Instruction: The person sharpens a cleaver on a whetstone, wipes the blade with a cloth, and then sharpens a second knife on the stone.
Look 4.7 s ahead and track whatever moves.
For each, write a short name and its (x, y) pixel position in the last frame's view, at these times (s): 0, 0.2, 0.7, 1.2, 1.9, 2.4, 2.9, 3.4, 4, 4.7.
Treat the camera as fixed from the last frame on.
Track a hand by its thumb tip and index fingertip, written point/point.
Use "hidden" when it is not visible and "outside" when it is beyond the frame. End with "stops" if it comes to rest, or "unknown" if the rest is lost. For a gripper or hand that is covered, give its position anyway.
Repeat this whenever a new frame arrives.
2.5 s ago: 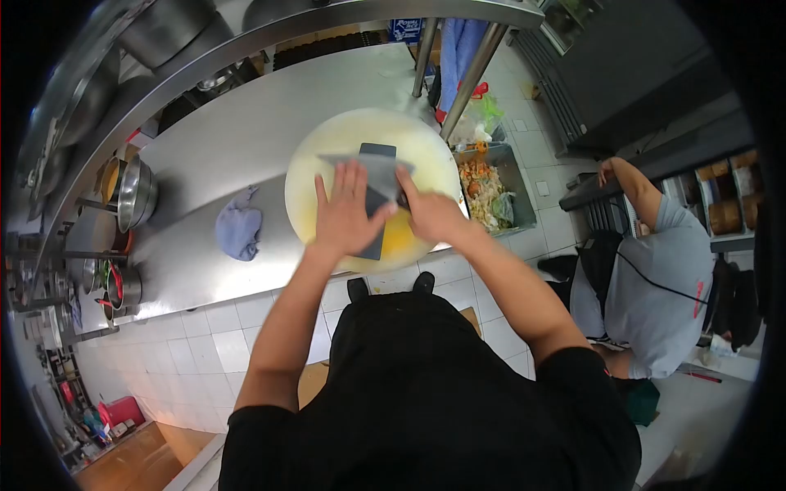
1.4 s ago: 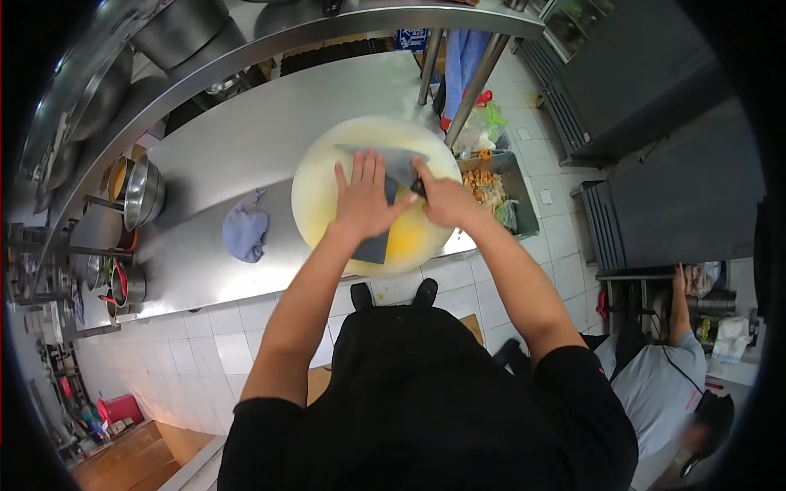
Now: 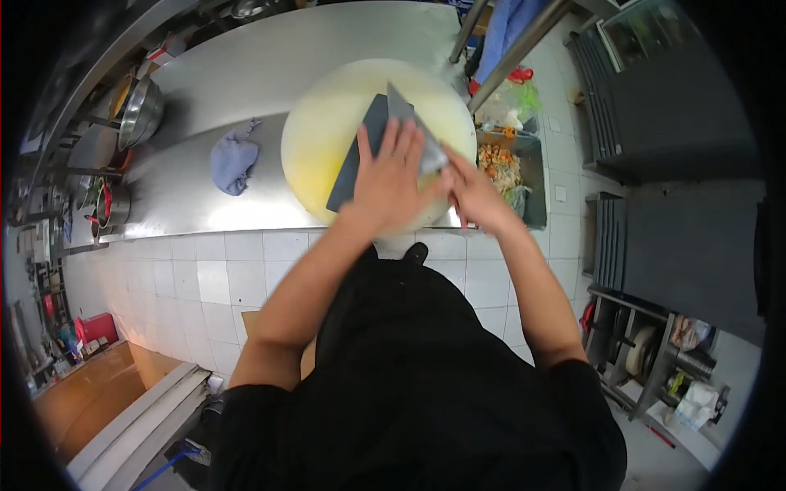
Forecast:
wide pointed cleaver with black handle: (415, 133) (411, 155) (414, 190) (420, 215) (422, 121) (413, 91) (416, 103) (425, 140) (416, 201) (382, 133)
left hand: (445, 176)/(414, 123) (444, 215)/(414, 152) (448, 265)/(419, 189) (454, 298)/(424, 214) (453, 178)/(416, 114) (443, 129)/(410, 83) (441, 154)/(412, 98) (451, 189)/(423, 130) (453, 271)/(422, 196) (388, 159)/(353, 120)
right hand: (447, 168)/(441, 146) (444, 194)/(441, 169) (453, 226)/(444, 203) (459, 236)/(452, 215) (447, 158)/(443, 145) (433, 126)/(435, 110) (435, 142)/(436, 123) (453, 176)/(447, 163) (458, 224)/(450, 209) (431, 167)/(422, 128)

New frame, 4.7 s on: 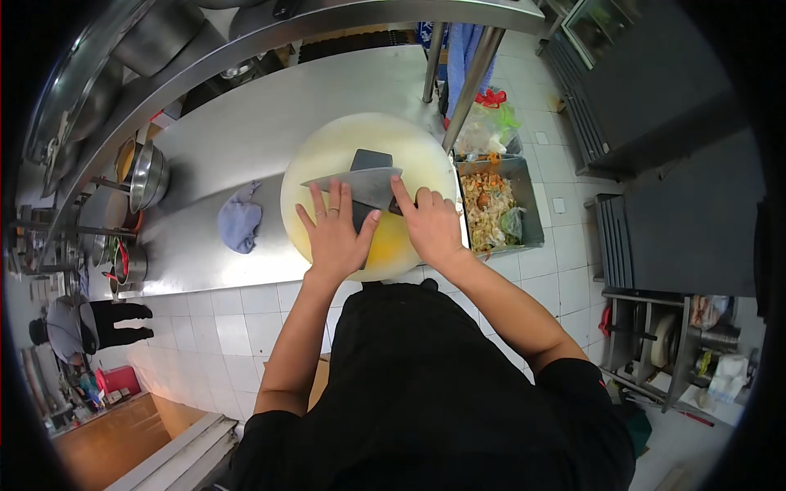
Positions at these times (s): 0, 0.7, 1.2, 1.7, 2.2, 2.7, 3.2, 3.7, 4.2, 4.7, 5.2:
wide pointed cleaver with black handle: (365, 187) (356, 187) (352, 209) (370, 207) (420, 212) (397, 226) (356, 218) (371, 218) (418, 229) (368, 234) (368, 239)
left hand: (373, 209)/(338, 178) (372, 220)/(335, 182) (374, 250)/(332, 209) (388, 255)/(349, 205) (434, 265)/(405, 207) (416, 269)/(384, 216) (379, 259)/(337, 216) (395, 261)/(353, 212) (436, 278)/(402, 219) (392, 277)/(347, 228) (396, 281)/(350, 235)
right hand: (413, 210)/(399, 176) (407, 208)/(390, 165) (409, 230)/(379, 193) (426, 235)/(402, 192) (465, 255)/(461, 209) (449, 268)/(437, 220) (408, 253)/(392, 208) (426, 253)/(407, 208) (464, 276)/(458, 227) (413, 269)/(401, 224) (424, 273)/(403, 230)

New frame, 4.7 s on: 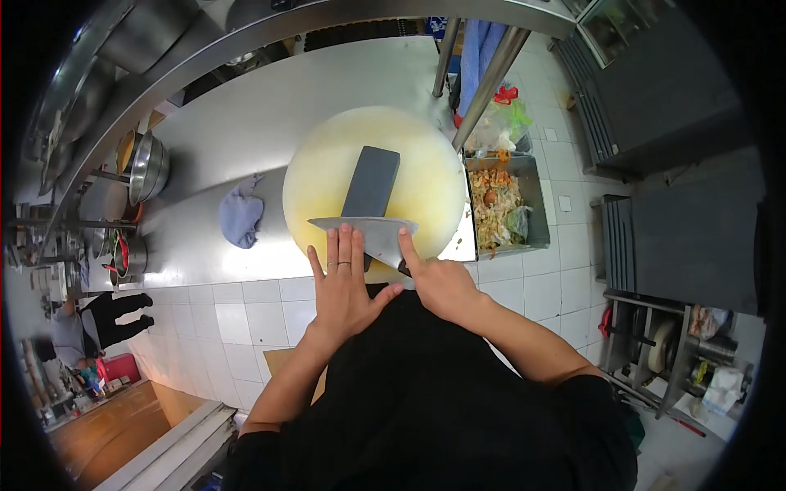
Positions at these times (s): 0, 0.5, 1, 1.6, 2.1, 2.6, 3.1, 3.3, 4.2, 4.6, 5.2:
wide pointed cleaver with black handle: (373, 236) (374, 240) (411, 266) (368, 275) (326, 295) (357, 268) (476, 226) (492, 243) (483, 223) (482, 236) (474, 187)
left hand: (397, 281)/(352, 229) (401, 286)/(355, 237) (431, 313)/(388, 250) (287, 293)/(323, 243) (243, 343)/(270, 285) (271, 300)/(307, 243) (335, 229)/(369, 209) (341, 219)/(357, 204) (315, 233)/(312, 219) (318, 230)/(312, 215) (312, 243)/(303, 228)
right hand: (419, 272)/(408, 226) (429, 277)/(410, 232) (464, 306)/(450, 257) (435, 327)/(422, 273) (411, 329)/(384, 284) (426, 312)/(412, 261) (487, 297)/(496, 256) (495, 289)/(494, 278) (491, 251)/(493, 251) (489, 255)/(491, 256) (477, 119)/(482, 122)

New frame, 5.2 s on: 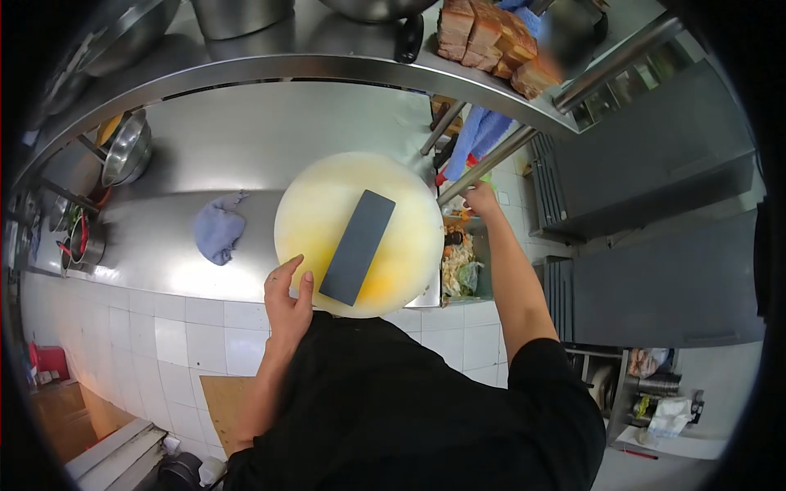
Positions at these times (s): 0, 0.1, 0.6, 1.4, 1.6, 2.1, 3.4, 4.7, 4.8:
red-handled kitchen knife: hidden hidden hidden (524, 303) (558, 294) (401, 288) (369, 310) (416, 251) (404, 277)
left hand: (308, 272)/(300, 256) (306, 275)/(298, 259) (318, 280)/(311, 264) (420, 305)/(422, 286) (419, 300)/(425, 280) (373, 269)/(363, 229) (356, 339)/(343, 275) (397, 259)/(396, 209) (382, 287)/(386, 235)
right hand: (458, 182)/(461, 185) (446, 183)/(449, 183) (483, 141)/(497, 141) (540, 282)/(553, 272) (577, 308)/(587, 305) (434, 359)/(433, 359) (394, 356)/(396, 326) (421, 300)/(434, 275) (417, 325)/(427, 300)

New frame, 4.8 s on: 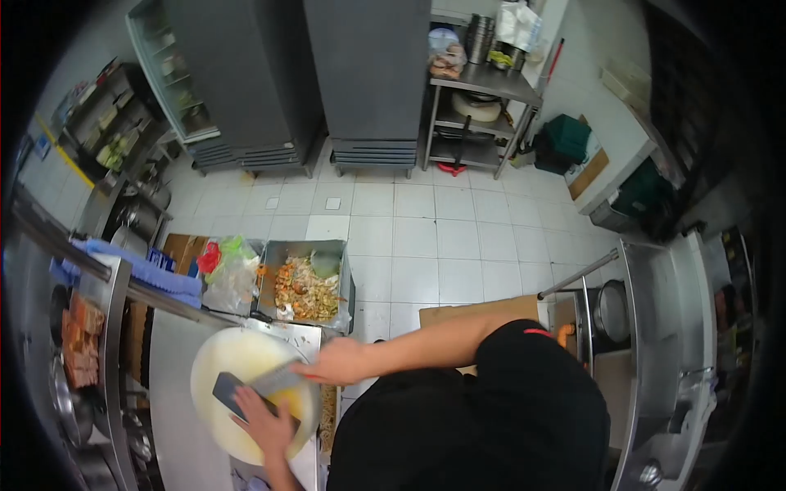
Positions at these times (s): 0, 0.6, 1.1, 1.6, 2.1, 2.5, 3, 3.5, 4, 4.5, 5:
red-handled kitchen knife: (273, 381) (306, 405) (292, 410) (256, 399) (235, 404) (217, 398) (221, 388) (235, 363) (247, 352) (221, 396) (222, 408)
left hand: (285, 397)/(244, 385) (326, 426)/(280, 412) (314, 423)/(264, 418) (267, 407)/(233, 417) (248, 414)/(220, 427) (228, 406)/(207, 419) (231, 398)/(207, 409) (251, 373)/(216, 378) (257, 366)/(225, 368) (229, 402)/(205, 411) (232, 414)/(210, 428)
right hand: (312, 377)/(291, 364) (362, 389)/(328, 386) (349, 384)/(310, 390) (310, 371)/(269, 375) (271, 367)/(239, 376) (248, 366)/(219, 374) (255, 358)/(225, 364) (279, 336)/(248, 336) (297, 325)/(261, 326) (259, 369)/(229, 373) (252, 374)/(223, 386)

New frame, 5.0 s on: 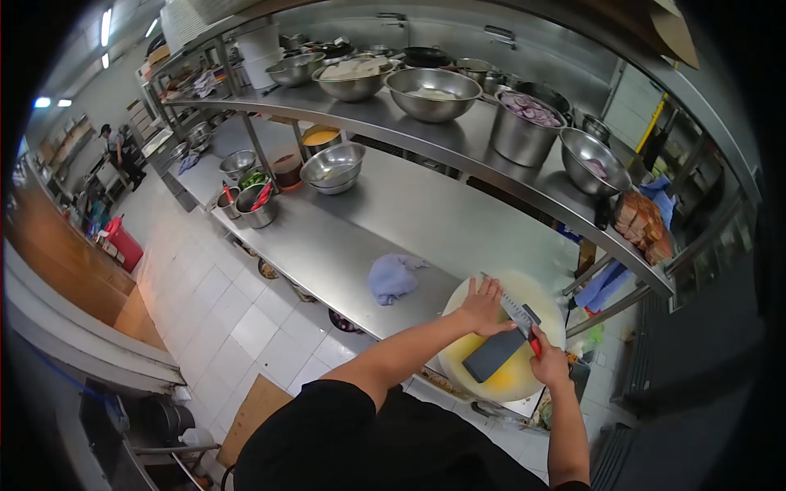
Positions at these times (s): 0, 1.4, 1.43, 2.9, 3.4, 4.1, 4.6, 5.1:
red-handled kitchen knife: (515, 312) (521, 328) (522, 321) (532, 346) (506, 332) (541, 336) (549, 361) (535, 323)
left hand: (511, 323)/(496, 284) (515, 340)/(510, 296) (515, 334)/(509, 292) (521, 358)/(525, 313) (494, 347)/(488, 302) (530, 344)/(528, 303) (538, 366)/(546, 328) (527, 329)/(523, 291)
right hand: (534, 356)/(534, 324) (534, 376)/(538, 346) (534, 372)/(537, 341) (540, 397)/(545, 366) (527, 376)/(523, 346) (547, 381)/(553, 350) (551, 412)/(562, 379) (541, 370)/(549, 340)

